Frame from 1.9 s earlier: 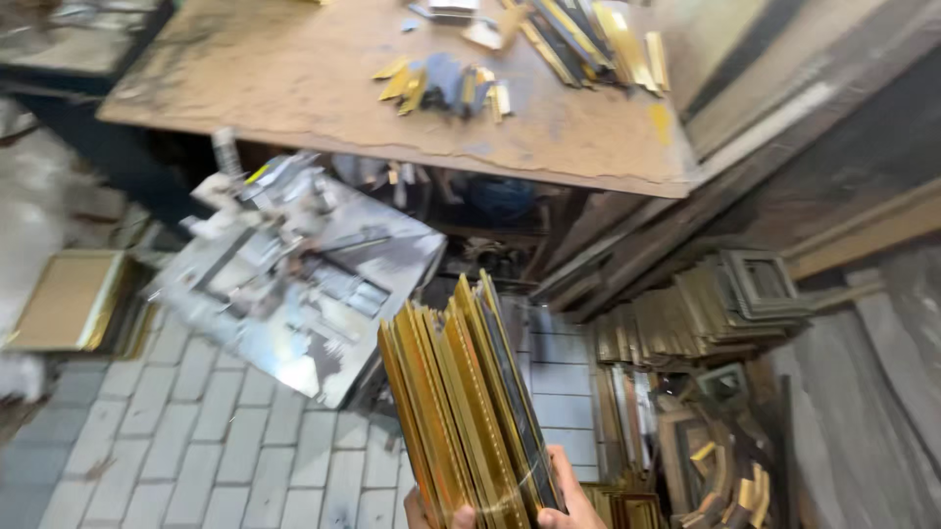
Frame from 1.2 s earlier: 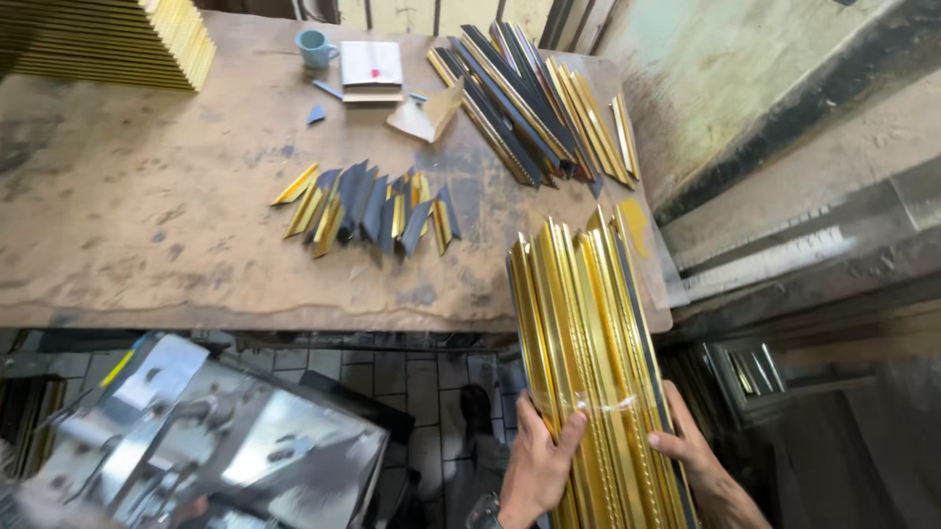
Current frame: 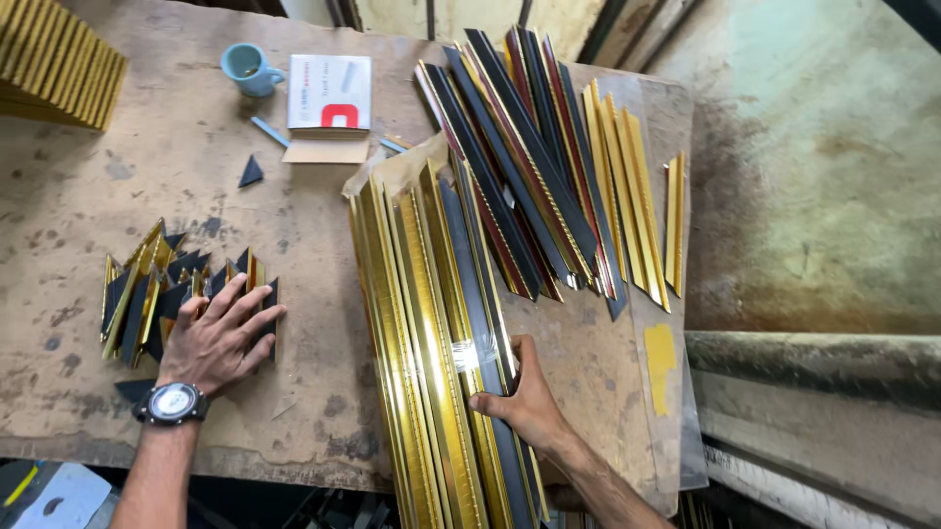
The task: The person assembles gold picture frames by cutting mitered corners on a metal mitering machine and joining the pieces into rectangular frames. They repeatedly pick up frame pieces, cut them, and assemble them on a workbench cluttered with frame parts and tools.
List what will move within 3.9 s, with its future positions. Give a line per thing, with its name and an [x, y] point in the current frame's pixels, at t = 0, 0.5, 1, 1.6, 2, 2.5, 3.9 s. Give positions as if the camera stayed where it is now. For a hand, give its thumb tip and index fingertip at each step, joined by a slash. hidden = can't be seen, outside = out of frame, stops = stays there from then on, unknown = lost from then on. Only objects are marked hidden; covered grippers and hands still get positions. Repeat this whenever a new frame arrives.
small dark triangular offcut: [251, 172] [251, 172] [247, 171] [463, 352] [525, 332] [474, 346] [455, 354]
left hand: [275, 337]/[279, 303] [411, 411]/[346, 359] [266, 176]/[219, 151] [435, 360]/[429, 342] [452, 390]/[398, 346] [501, 403]/[391, 340] [504, 401]/[397, 336]
right hand: [473, 401]/[505, 342] [557, 342]/[577, 305] [655, 374]/[631, 370] [553, 385]/[532, 335] [525, 345]/[516, 322] [476, 362]/[469, 341] [475, 342]/[463, 343]

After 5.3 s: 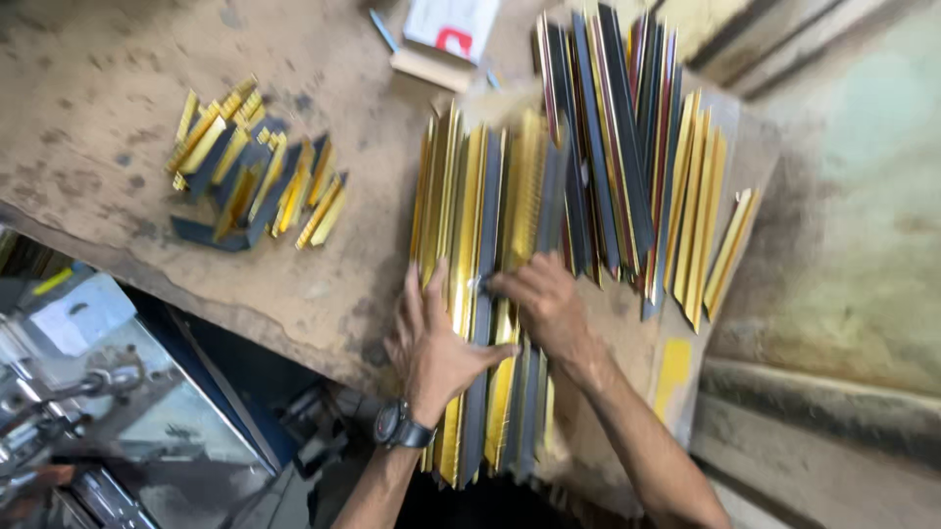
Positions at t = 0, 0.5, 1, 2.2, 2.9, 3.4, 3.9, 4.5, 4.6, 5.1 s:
bundle of long gold and black moulding strips: [485, 294] [495, 303] [493, 305] [507, 284] stops
pile of short mitered moulding pieces: [253, 169] [253, 169] [253, 169] [241, 149] [243, 159] stops
small dark triangular offcut: [490, 287] [602, 285] hidden hidden hidden hidden hidden hidden hidden hidden
metal frame-joining machine: [103, 411] [103, 411] [103, 411] [103, 411] [103, 411] outside outside outside outside outside
left hand: [517, 352]/[438, 261] [415, 309]/[366, 253] [418, 295]/[357, 258] [301, 196]/[264, 144] outside outside outside outside outside outside
right hand: [506, 282]/[498, 286] [610, 285]/[603, 280] [581, 306]/[603, 289] [670, 298]/[657, 310] [734, 317]/[711, 307] [752, 434]/[722, 416] [638, 489]/[603, 440] outside outside outside

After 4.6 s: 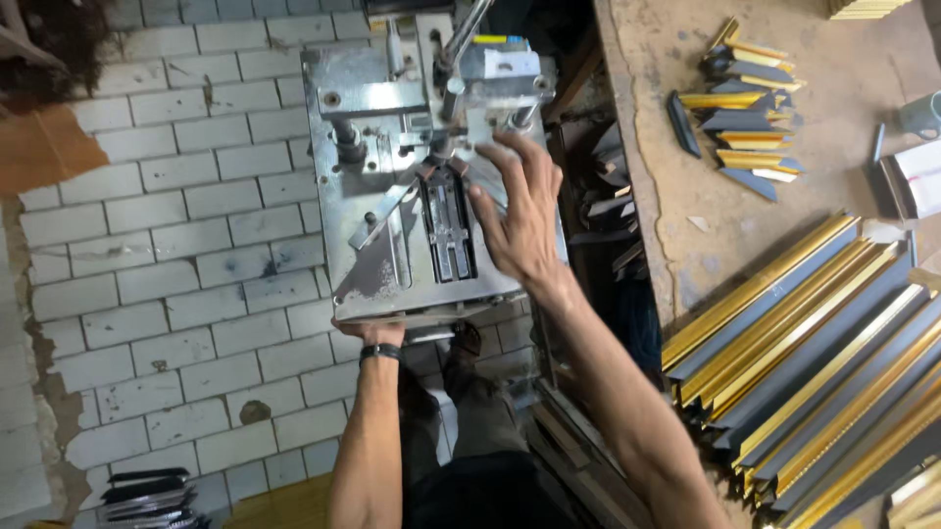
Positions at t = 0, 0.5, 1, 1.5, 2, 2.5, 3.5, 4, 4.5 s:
bundle of long gold and black moulding strips: [816, 367] [816, 367] [816, 367] [816, 367] [816, 367] [816, 367] [816, 367] [803, 394] [792, 397]
metal frame-joining machine: [434, 169] [426, 165] [432, 127] [435, 171] [439, 183] [439, 182] [429, 180] stops
left hand: [321, 304]/[360, 252] [393, 250]/[401, 240] [406, 242]/[400, 238] [412, 271]/[407, 259] [410, 273]/[393, 251] [420, 276]/[402, 249] [396, 289]/[372, 277] [695, 358]/[697, 298] [721, 417]/[696, 346]
right hand: [466, 184]/[477, 143] [387, 60]/[410, 82] outside/[406, 4] [408, 65]/[420, 88] [618, 248]/[609, 236] [552, 243]/[526, 229] [557, 373]/[540, 361] [843, 514]/[830, 517] [836, 484]/[855, 481]

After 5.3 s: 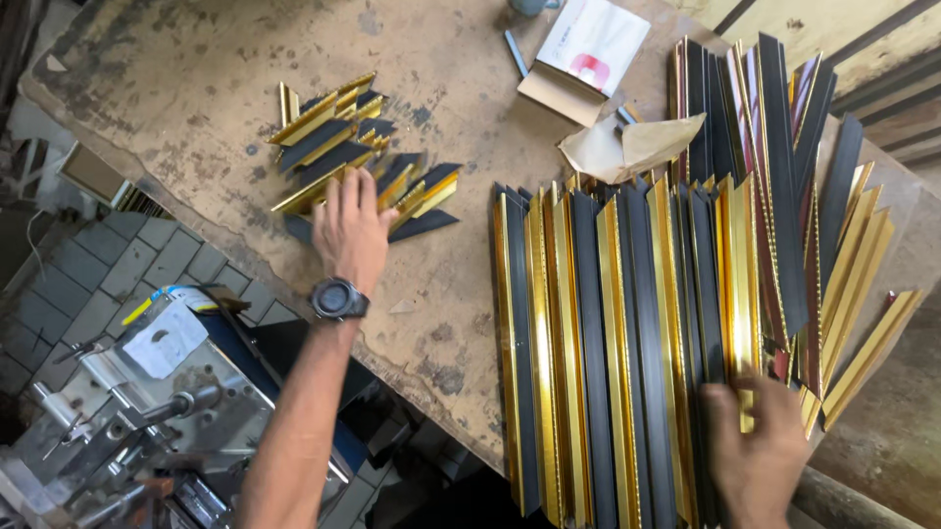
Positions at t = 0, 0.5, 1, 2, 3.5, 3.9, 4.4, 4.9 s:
long gold moulding strip: hidden [758, 307] [390, 514] [324, 448] [438, 162] [443, 178] stops
short gold moulding piece: hidden hidden outside [220, 464] [379, 65] [370, 56] stops
long gold moulding strip: hidden hidden hidden hidden hidden [609, 296] [390, 497] [319, 448]
short gold moulding piece: hidden hidden hidden hidden [317, 236] [331, 255] outside [176, 497]
left hand: [392, 209]/[363, 174] [366, 225]/[360, 210] outside [206, 496]/[187, 497] [314, 327]/[316, 296] [343, 256]/[344, 240] outside/[201, 516] [211, 489]/[190, 486]
right hand: [721, 387]/[746, 370] [746, 350]/[762, 351] [431, 526]/[391, 508] [264, 454]/[247, 438] [458, 265]/[468, 234] [606, 301]/[623, 297] [352, 494]/[309, 479] [269, 443]/[243, 432]

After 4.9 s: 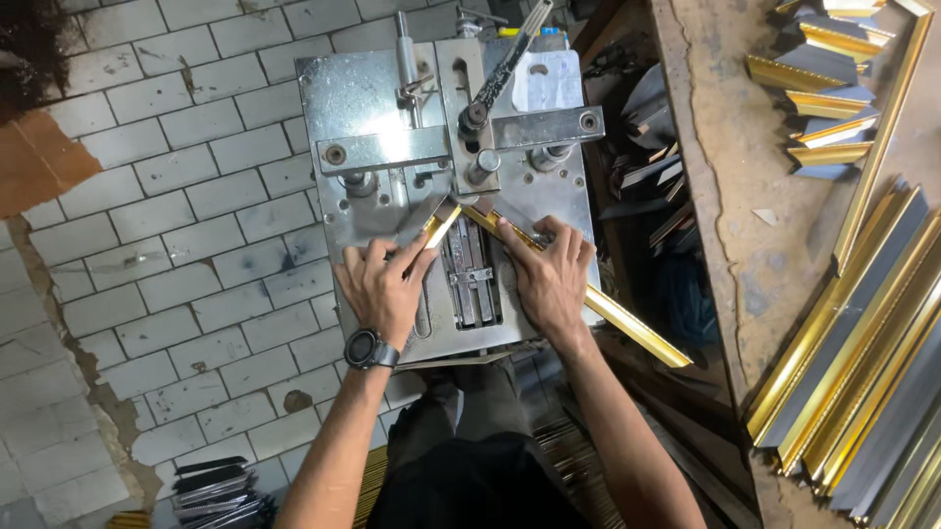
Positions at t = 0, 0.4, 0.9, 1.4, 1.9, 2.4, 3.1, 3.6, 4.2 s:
long gold moulding strip: [882, 144] [882, 144] [882, 144] [882, 144] [887, 105] [695, 305] [431, 406] [440, 344] [440, 339]
short gold moulding piece: [912, 7] [912, 7] [912, 7] [912, 7] outside [721, 98] [490, 243] [491, 222] [494, 224]
long gold moulding strip: [576, 287] [579, 289] [580, 287] [506, 362] [498, 357] [490, 377] [343, 351] [360, 328] [362, 326]
short gold moulding piece: [432, 235] [434, 232] [433, 226] [350, 415] [328, 430] [300, 448] [261, 500] [289, 458] [285, 454]
left hand: [432, 252]/[420, 235] [435, 254]/[418, 243] [422, 248]/[425, 250] [474, 361]/[484, 320] [498, 343]/[493, 330] [480, 372]/[481, 353] [377, 342]/[376, 306] [430, 257]/[423, 231] [429, 261]/[422, 244]
right hand: [518, 251]/[504, 223] [505, 250]/[507, 230] [503, 244]/[501, 224] [557, 381]/[566, 331] [819, 184]/[855, 177] [567, 334]/[554, 305] [504, 305]/[497, 274] [501, 268]/[504, 231] [498, 267]/[525, 235]

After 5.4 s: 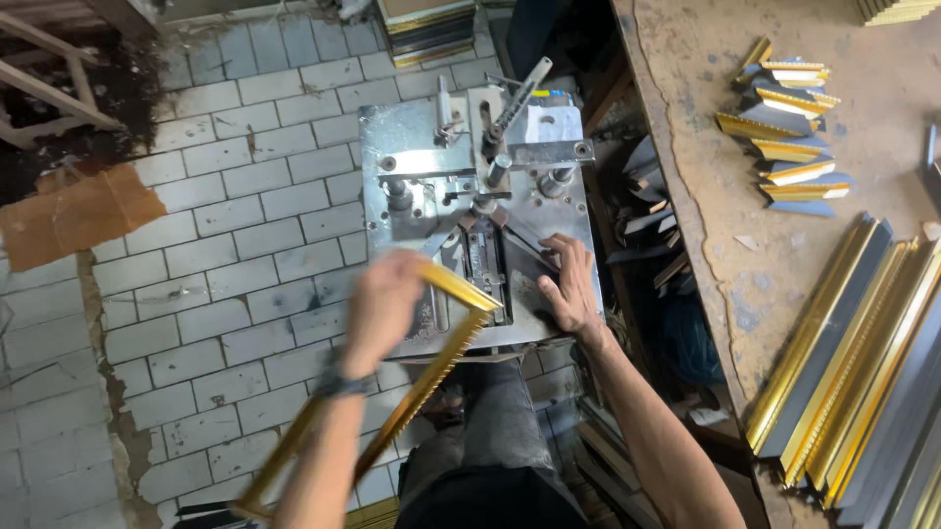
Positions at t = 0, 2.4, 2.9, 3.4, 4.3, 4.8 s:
narrow rectangular gold frame: [368, 400] [902, 74] [862, 87] stops
short gold moulding piece: hidden hidden [737, 89] [758, 106] [567, 213] [461, 271]
long gold moulding strip: hidden hidden hidden hidden [939, 375] [615, 339]
right hand: [535, 282]/[542, 242] [866, 160]/[876, 147] [749, 87]/[752, 67] [757, 117]/[757, 104] [894, 374]/[929, 382] [615, 361]/[593, 322]

